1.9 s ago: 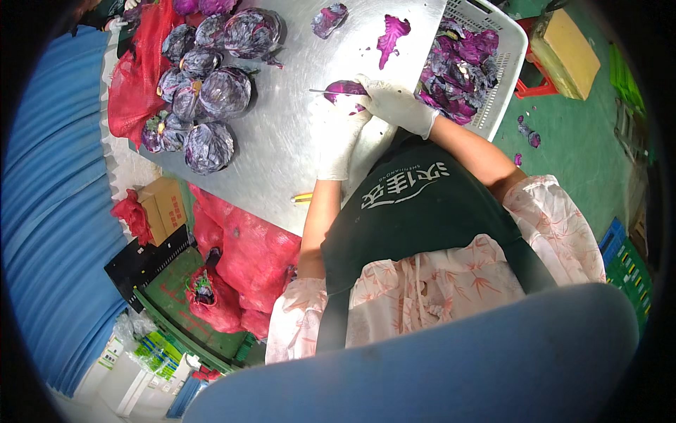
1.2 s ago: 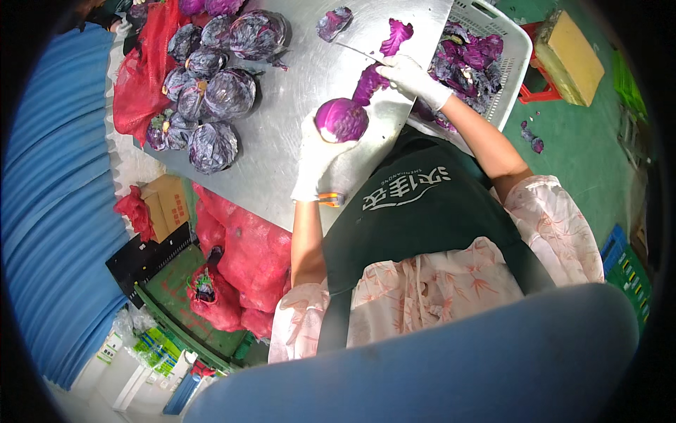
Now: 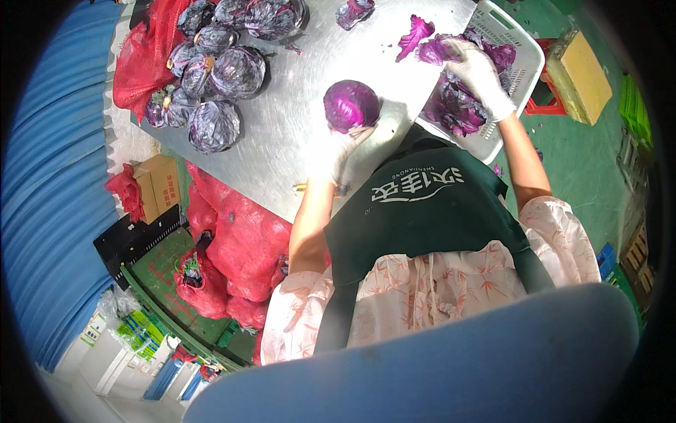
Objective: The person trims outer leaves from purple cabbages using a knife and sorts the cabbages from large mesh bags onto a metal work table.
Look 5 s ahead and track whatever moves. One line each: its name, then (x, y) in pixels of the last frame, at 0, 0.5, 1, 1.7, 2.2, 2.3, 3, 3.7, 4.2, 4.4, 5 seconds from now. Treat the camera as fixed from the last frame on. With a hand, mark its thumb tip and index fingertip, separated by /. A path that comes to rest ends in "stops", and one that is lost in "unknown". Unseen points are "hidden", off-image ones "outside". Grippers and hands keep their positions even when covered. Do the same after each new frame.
peeled purple cabbage: (351, 107) (352, 90) (347, 76) (335, 99) (339, 91) (341, 91) (342, 107) (350, 98) (340, 103) (337, 102) (350, 86)
knife: (405, 46) (362, 58) (349, 70) (348, 71) (334, 67) (335, 67) (326, 89) (336, 77) (349, 65) (337, 71) (359, 67)
left hand: (313, 103)/(350, 99) (375, 114)/(333, 73) (369, 94)/(322, 80) (359, 107)/(317, 88) (363, 101)/(326, 81) (368, 108)/(328, 78) (365, 127)/(326, 93) (372, 112)/(347, 83) (354, 118)/(326, 84) (346, 111)/(322, 82) (362, 97)/(324, 71)
right hand: (444, 65)/(442, 48) (371, 77)/(364, 68) (369, 86)/(362, 75) (369, 82)/(359, 60) (357, 81)/(340, 66) (355, 76)/(342, 62) (343, 99)/(340, 90) (360, 93)/(366, 91) (356, 92)/(361, 90) (353, 87)/(358, 83) (369, 80)/(369, 72)

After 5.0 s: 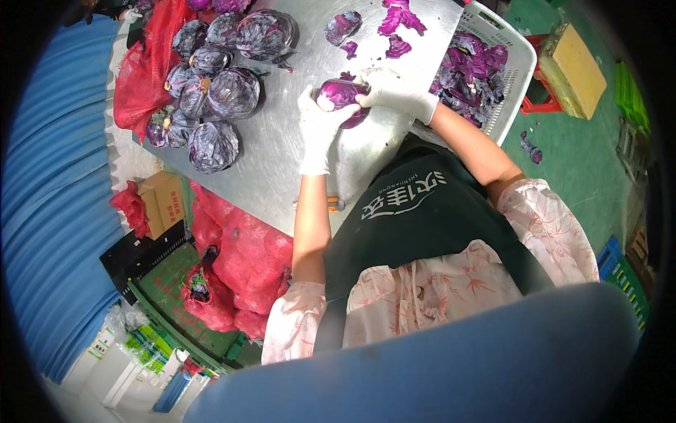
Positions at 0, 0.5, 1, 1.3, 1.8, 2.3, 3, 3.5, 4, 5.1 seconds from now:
peeled purple cabbage: (342, 102) (345, 99) (373, 86) (381, 78) (368, 97) (346, 117) (347, 110) (348, 109) (357, 100) (352, 109)
knife: (350, 82) (402, 47) (380, 76) (375, 76) (423, 32) (355, 80) (352, 86) (438, 27) (369, 78) (373, 63)
left hand: (355, 112)/(316, 88) (359, 114)/(319, 88) (401, 106)/(361, 75) (417, 110)/(393, 75) (381, 124)/(337, 89) (350, 144)/(312, 104) (328, 104)/(337, 101) (355, 119)/(334, 87) (382, 117)/(332, 87) (381, 129)/(332, 103)
right hand: (361, 95)/(360, 87) (404, 63)/(406, 61) (396, 95)/(393, 77) (396, 97)/(392, 90) (416, 45)/(414, 49) (355, 104)/(366, 99) (370, 106)/(372, 90) (429, 44)/(439, 34) (387, 94)/(386, 85) (391, 74)/(389, 53)

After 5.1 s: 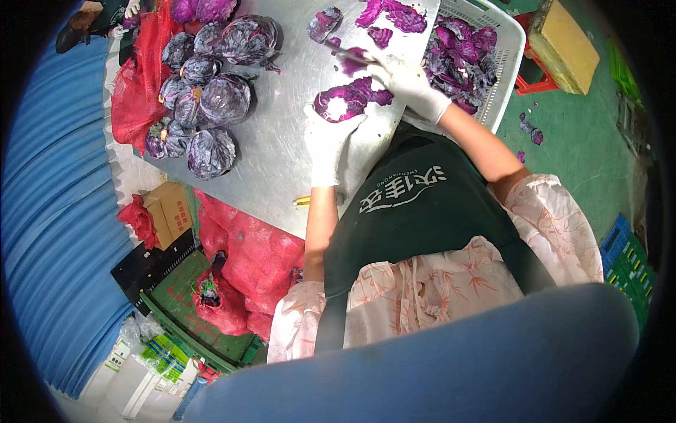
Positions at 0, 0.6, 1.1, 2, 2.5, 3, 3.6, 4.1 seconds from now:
peeled purple cabbage: (339, 105) (339, 109) (342, 106) (324, 139) (328, 132) (319, 146) (321, 115) (317, 117)
knife: (356, 57) (340, 89) (349, 77) (374, 49) (343, 74) (311, 131) (333, 88) (304, 92)
purple cabbage leaf: (358, 91) (295, 73) stops
left hand: (370, 121)/(319, 101) (375, 117)/(336, 107) (381, 115)/(337, 104) (342, 142)/(303, 143) (350, 138)/(327, 126) (315, 145)/(312, 142) (288, 119)/(315, 105) (282, 121)/(310, 107)
right hand: (375, 66)/(371, 45) (354, 104)/(354, 88) (361, 96)/(355, 87) (370, 78)/(368, 53) (353, 87)/(357, 84) (336, 137)/(336, 134) (345, 96)/(341, 89) (326, 116)/(321, 94)

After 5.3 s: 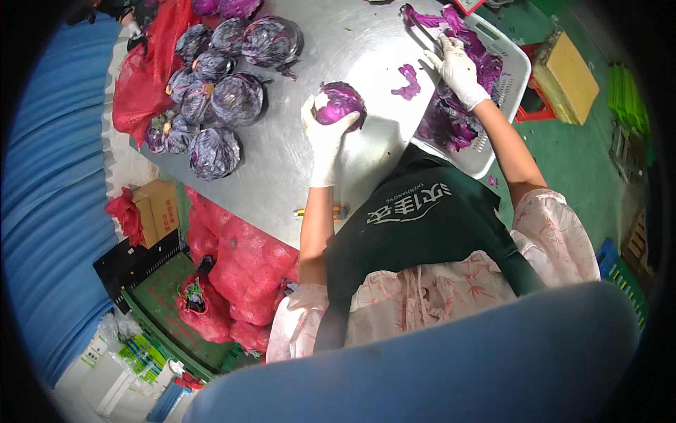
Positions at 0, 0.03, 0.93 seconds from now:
peeled purple cabbage: (339, 106) (344, 104) (363, 105)
knife: (431, 37) (432, 40) (357, 91)
left hand: (354, 115)/(314, 97) (362, 116)/(319, 95) (395, 125)/(358, 95)
right hand: (427, 54)/(441, 35) (425, 59)/(436, 41) (384, 105)/(373, 91)

